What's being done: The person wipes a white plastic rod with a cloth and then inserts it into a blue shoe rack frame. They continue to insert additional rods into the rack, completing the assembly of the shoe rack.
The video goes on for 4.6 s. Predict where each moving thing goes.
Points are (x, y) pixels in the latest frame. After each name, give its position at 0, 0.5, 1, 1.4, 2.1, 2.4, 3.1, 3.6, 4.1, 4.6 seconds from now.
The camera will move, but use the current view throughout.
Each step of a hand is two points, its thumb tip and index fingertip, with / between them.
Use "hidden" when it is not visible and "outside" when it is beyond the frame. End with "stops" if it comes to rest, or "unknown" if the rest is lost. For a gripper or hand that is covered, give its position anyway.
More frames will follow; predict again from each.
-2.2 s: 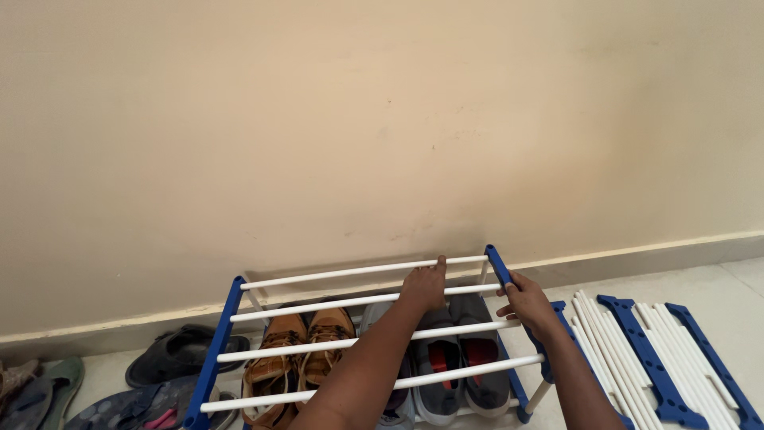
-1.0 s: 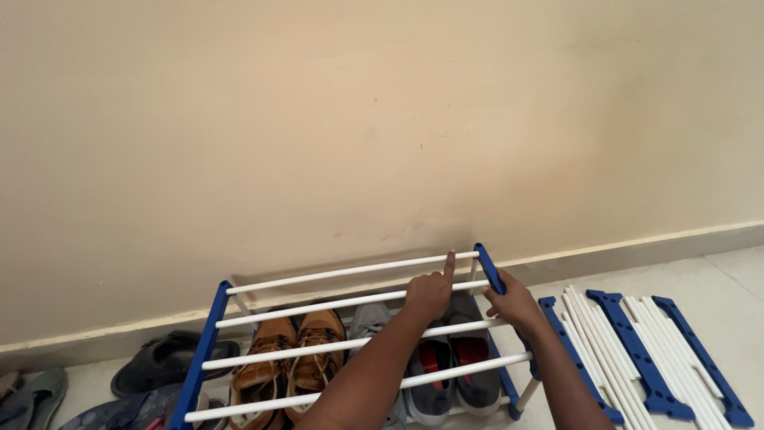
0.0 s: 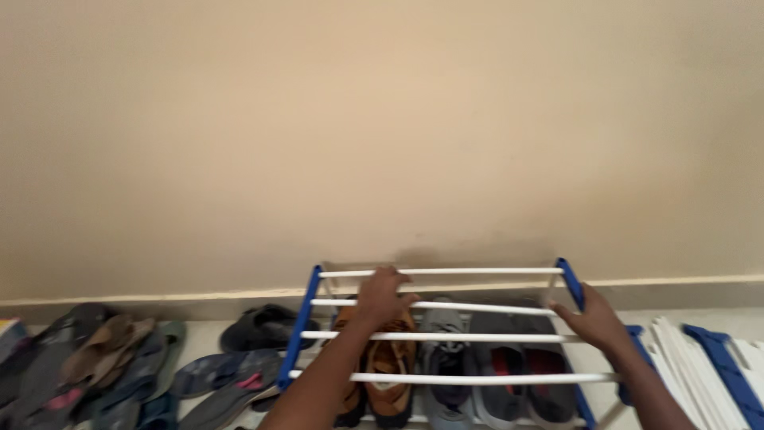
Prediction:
white plastic rod: (432, 306) (446, 309) (444, 311) (444, 295) (453, 296) (442, 297) (446, 298) (448, 308) (437, 306) (442, 303)
blue shoe rack side frame: (590, 318) (578, 306) (578, 306) (578, 306) (578, 306) (578, 306) (578, 306) (578, 306) (596, 332) (590, 326)
left hand: (416, 301)/(407, 278) (320, 312)/(312, 277) (319, 311)/(310, 281) (321, 309)/(311, 283) (321, 310)/(311, 282) (319, 310)/(310, 281) (320, 307)/(307, 280) (332, 304)/(330, 301) stops
right hand: (553, 304)/(576, 284) (426, 298)/(432, 289) (331, 303)/(343, 321) (332, 309)/(346, 303) (350, 287)/(361, 294) (338, 300)/(349, 305) (334, 300)/(347, 310) (366, 318)/(369, 303) (569, 325)/(566, 298) (570, 325)/(562, 300)

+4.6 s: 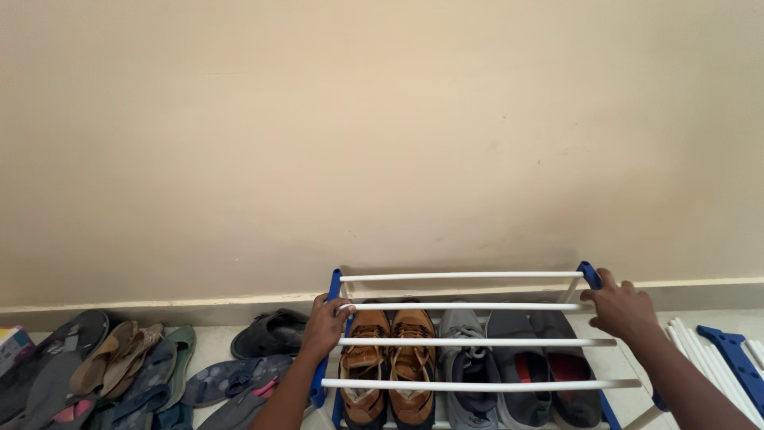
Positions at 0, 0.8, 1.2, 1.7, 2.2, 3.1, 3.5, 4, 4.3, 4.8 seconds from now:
right hand: (596, 325)/(586, 300) (585, 308)/(589, 297) (585, 307)/(593, 298) (583, 315)/(586, 295) (584, 318)/(582, 310) (589, 313)/(595, 298) (602, 293)/(593, 287) stops

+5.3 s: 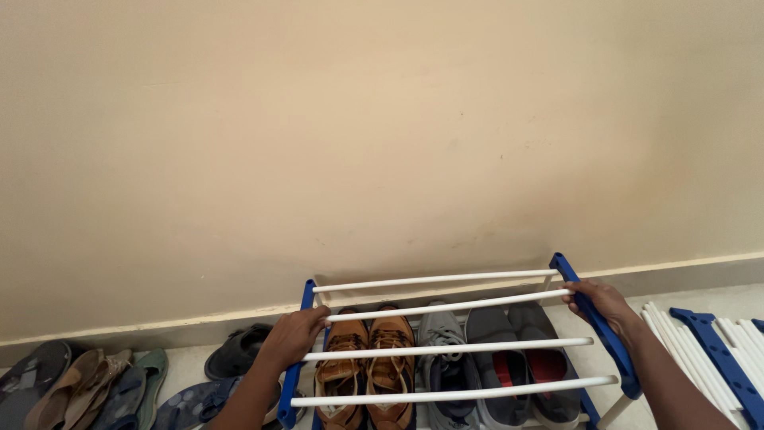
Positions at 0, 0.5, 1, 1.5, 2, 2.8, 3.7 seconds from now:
left hand: (329, 320)/(325, 318) (326, 321)/(332, 312) (330, 315)/(327, 310) (472, 358)/(458, 322) (487, 342)/(484, 340) (486, 337)/(484, 332) (566, 399)/(569, 365)
right hand: (569, 283)/(563, 288) (573, 278)/(566, 286) (573, 278)/(577, 282) (606, 333)/(602, 324) (604, 319)/(592, 331) (606, 320)/(597, 317) (609, 355)/(606, 327)

